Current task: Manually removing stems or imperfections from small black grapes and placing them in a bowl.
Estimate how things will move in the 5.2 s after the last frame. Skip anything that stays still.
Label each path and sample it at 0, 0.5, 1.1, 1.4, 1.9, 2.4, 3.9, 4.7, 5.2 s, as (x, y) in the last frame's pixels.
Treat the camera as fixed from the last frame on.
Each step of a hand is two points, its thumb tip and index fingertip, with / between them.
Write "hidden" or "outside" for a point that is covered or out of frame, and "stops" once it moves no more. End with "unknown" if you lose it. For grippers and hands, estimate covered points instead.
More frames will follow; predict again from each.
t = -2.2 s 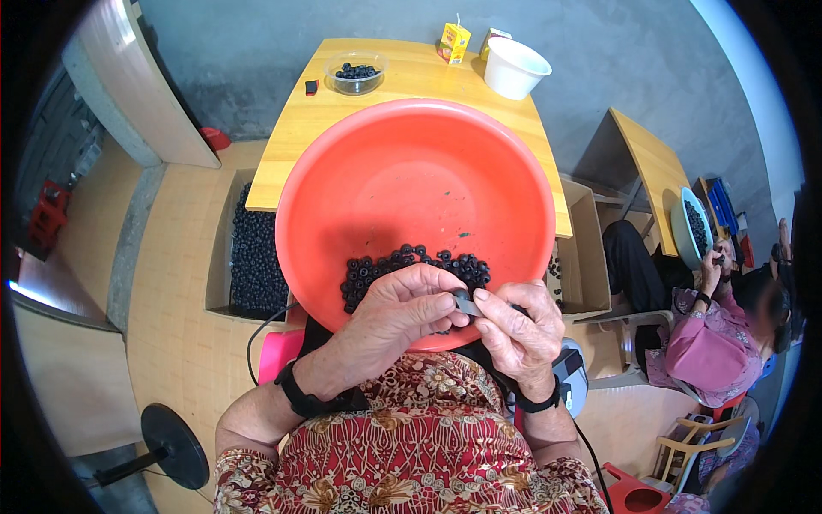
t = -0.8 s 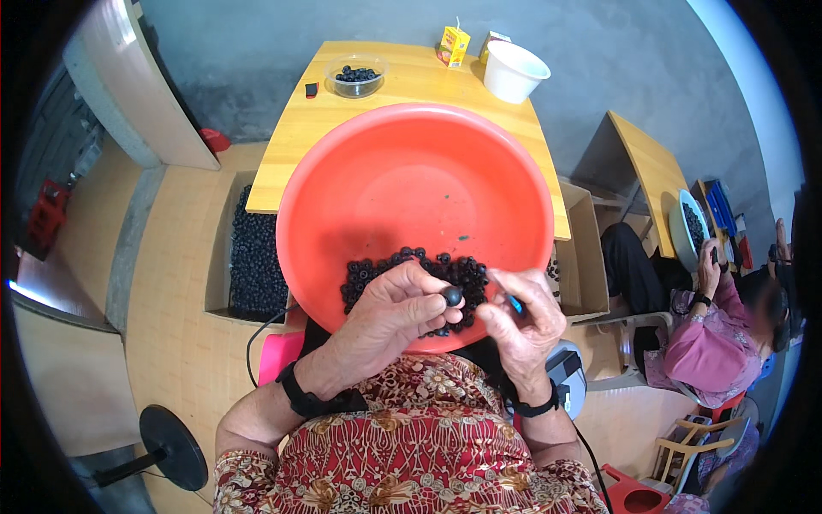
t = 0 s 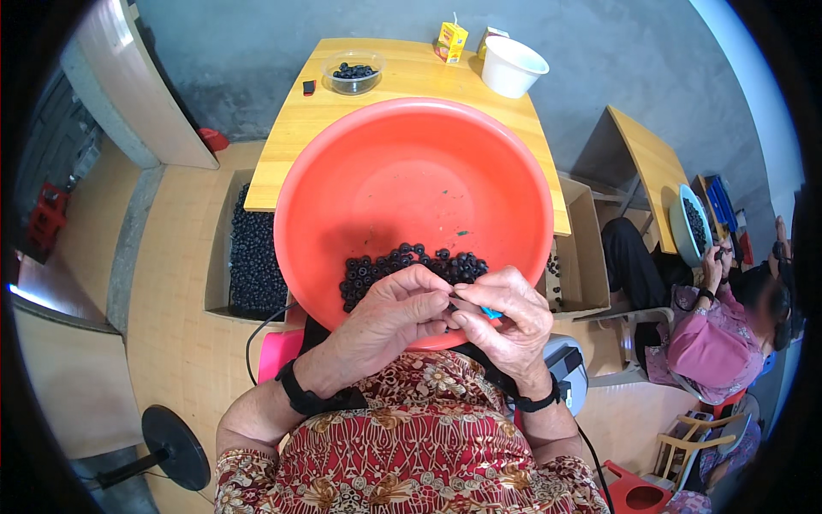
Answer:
small blade with blue handle: (488, 311) (450, 317) (457, 304) (463, 274) (454, 319) (446, 315) (534, 250) (504, 303) (498, 304)
left hand: (437, 300)/(447, 289) (429, 288)/(440, 283) (428, 294)/(437, 291) (437, 307)/(444, 303) (430, 291)/(437, 287) (430, 294)/(435, 292) (439, 272)/(444, 259) (465, 291)/(475, 278) (463, 296)/(472, 280)
right hand: (459, 315)/(463, 288) (455, 322)/(455, 293) (463, 314)/(464, 289) (475, 292)/(477, 268) (456, 320)/(460, 294) (456, 316)/(456, 286) (541, 261)/(528, 250) (471, 304)/(483, 276) (465, 310)/(476, 283)

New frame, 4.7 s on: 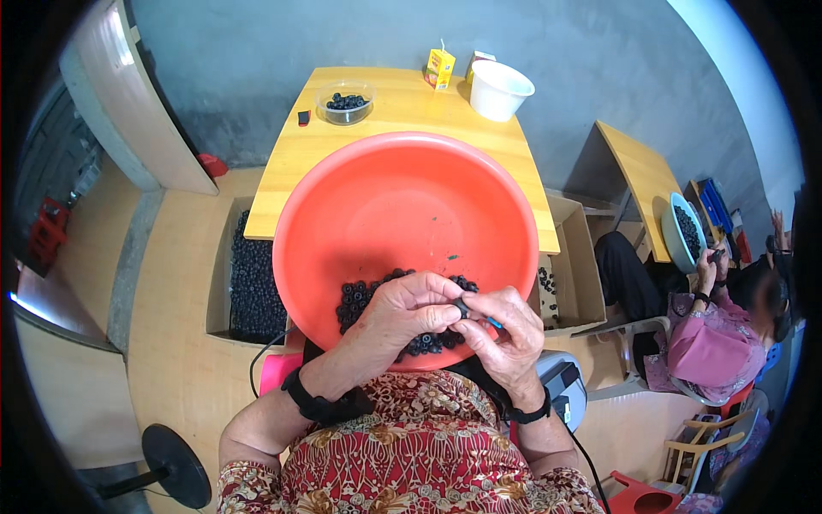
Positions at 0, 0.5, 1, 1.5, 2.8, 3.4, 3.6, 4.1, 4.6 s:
small blade with blue handle: (491, 320) (485, 321) (473, 347) (465, 331) (468, 341) (488, 325) (488, 325) (483, 332) (459, 339)
small black grape: (461, 307) (458, 314) (457, 318) (455, 314) (453, 320) (453, 316) (452, 322) (455, 322) (448, 315)
left hand: (453, 310)/(463, 297) (451, 315)/(459, 300) (447, 319)/(458, 308) (442, 315)/(451, 304) (437, 319)/(440, 312) (438, 322)/(438, 313) (438, 320)/(439, 315) (440, 323)/(447, 311) (432, 316)/(439, 307)
right hand: (460, 322)/(470, 296) (454, 328)/(463, 302) (463, 335)/(466, 312) (466, 340)/(468, 312) (458, 335)/(460, 310) (457, 328)/(467, 307) (459, 327)/(464, 308) (455, 334)/(462, 311) (452, 346)/(458, 315)

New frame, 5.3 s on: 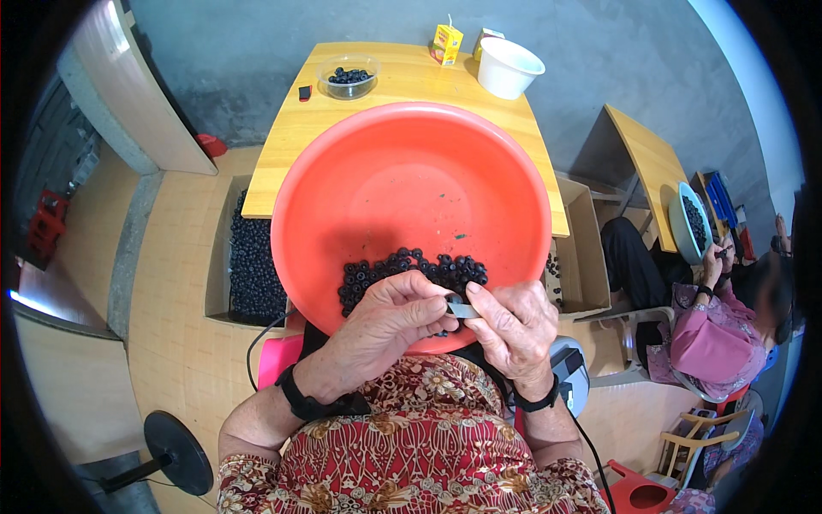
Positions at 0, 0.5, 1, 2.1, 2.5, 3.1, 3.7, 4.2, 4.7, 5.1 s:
small blade with blue handle: (466, 311) (485, 324) (462, 320) (532, 242) (517, 246) (495, 291) (472, 314) (471, 305) (463, 303) (492, 278)
small black grape: hidden hidden hidden hidden hidden (460, 288) (461, 295) (458, 293) (453, 296) (452, 306)
left hand: (434, 303)/(442, 298) (437, 302)/(441, 297) (433, 298)/(436, 297) (426, 295)/(428, 283) (428, 283)/(429, 277) (443, 278)/(446, 274) (450, 294)/(465, 285) (443, 296)/(454, 282) (438, 300)/(441, 292) (437, 305)/(441, 300)
right hand: (465, 316)/(473, 288) (461, 322)/(474, 289) (461, 320)/(460, 289) (544, 252)/(524, 250) (529, 253)/(511, 256) (463, 303)/(469, 270) (465, 312)/(472, 293) (472, 311)/(475, 284) (478, 308)/(472, 281) (488, 291)/(495, 266)

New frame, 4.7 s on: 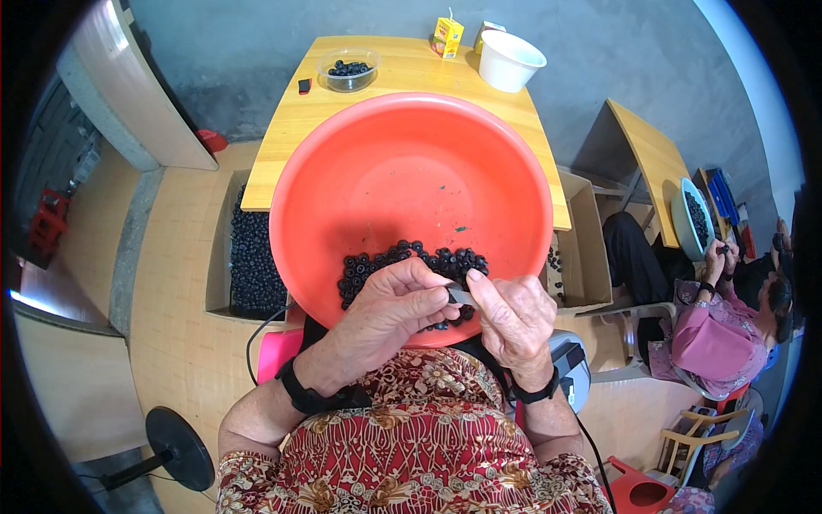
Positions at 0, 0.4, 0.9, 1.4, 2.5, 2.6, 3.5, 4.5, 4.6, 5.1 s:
small blade with blue handle: (464, 297) (493, 272) (468, 331) (463, 331) (454, 295) (461, 290) (505, 252) (513, 300) (514, 298) (511, 307)
small black grape: hidden hidden hidden hidden hidden hidden (447, 290) (470, 293) (470, 295) (470, 300)
left hand: (438, 293)/(441, 286) (437, 298)/(441, 293) (442, 295)/(444, 292) (427, 298)/(427, 289) (431, 295)/(431, 285) (438, 291)/(438, 280) (440, 297)/(445, 284) (464, 302)/(464, 279) (464, 305)/(466, 277) (461, 312)/(463, 288)
right hand: (478, 302)/(473, 275) (489, 285)/(495, 259) (461, 317)/(465, 291) (468, 318)/(461, 289) (462, 305)/(464, 296) (469, 302)/(473, 297) (512, 263)/(507, 266) (477, 303)/(485, 287) (479, 303)/(486, 283) (477, 309)/(484, 281)

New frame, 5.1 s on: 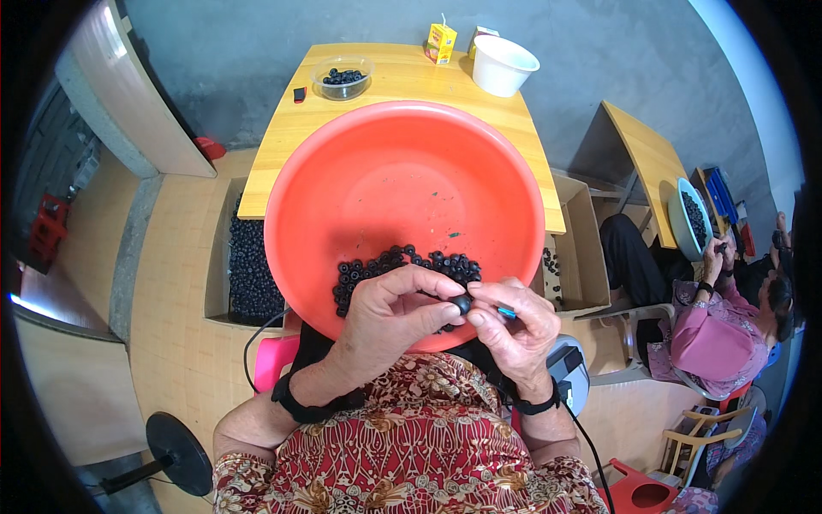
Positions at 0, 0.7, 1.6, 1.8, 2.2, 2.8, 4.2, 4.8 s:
small blade with blue handle: (502, 310) (494, 334) (500, 320) (499, 333) (481, 271) (452, 313) (447, 275) (471, 327)
small black grape: (461, 303) (450, 303) (450, 307) (450, 307) (446, 300) (437, 293) (437, 308) (441, 299)
left hand: (452, 315)/(454, 292) (440, 306)/(448, 289) (434, 303)/(443, 293) (438, 306)/(445, 293) (432, 302)/(441, 288) (423, 296)/(432, 282) (423, 306)/(420, 295) (424, 299)/(428, 291)
right hand: (469, 313)/(475, 284) (452, 315)/(462, 303) (455, 320)/(457, 296) (453, 319)/(458, 297) (484, 287)/(488, 273) (456, 327)/(449, 289) (454, 295)/(458, 263) (450, 319)/(451, 287)

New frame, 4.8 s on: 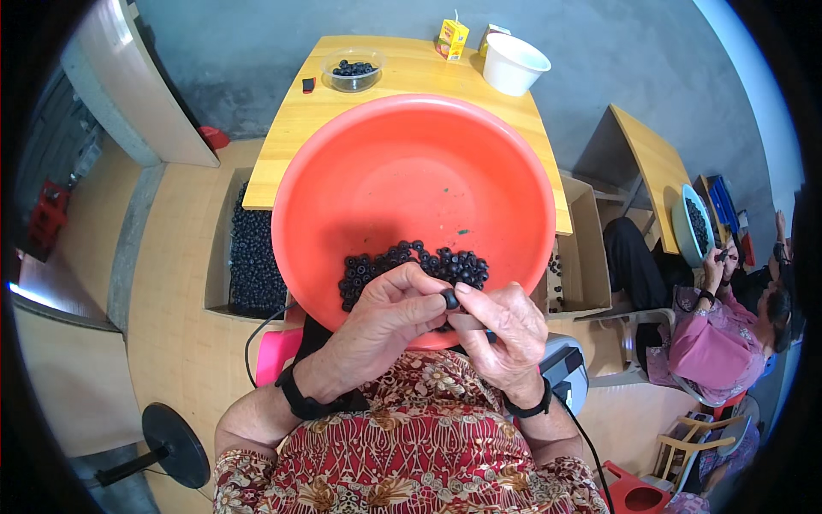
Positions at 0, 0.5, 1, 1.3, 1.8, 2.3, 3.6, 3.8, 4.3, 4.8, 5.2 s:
small blade with blue handle: (480, 328) (491, 319) (527, 296) (543, 292) (508, 300) (493, 317) (508, 318) (505, 315) (503, 315) (520, 303) (467, 312)
small black grape: (451, 298) (393, 285) hidden hidden hidden hidden hidden hidden hidden hidden hidden
small black grape: hidden hidden hidden hidden (432, 284) (460, 299) (468, 303) (466, 302) (466, 307) (462, 304) (460, 299)
left hand: (434, 298)/(438, 290) (369, 284)/(362, 273) (272, 248)/(269, 227) (406, 316)/(413, 305) (427, 290)/(428, 281) (446, 299)/(457, 291) (453, 309)/(463, 294) (452, 307)/(459, 297) (451, 306)/(454, 300) (446, 301)/(456, 294) (442, 298)/(451, 291)
right hand: (459, 318)/(463, 287) (475, 312)/(474, 294) (505, 284)/(508, 268) (518, 277)/(524, 263) (483, 293)/(487, 277) (461, 315)/(470, 287) (465, 318)/(480, 292) (469, 315)/(477, 289) (462, 323)/(473, 293) (501, 316)/(516, 284) (471, 322)/(478, 300)

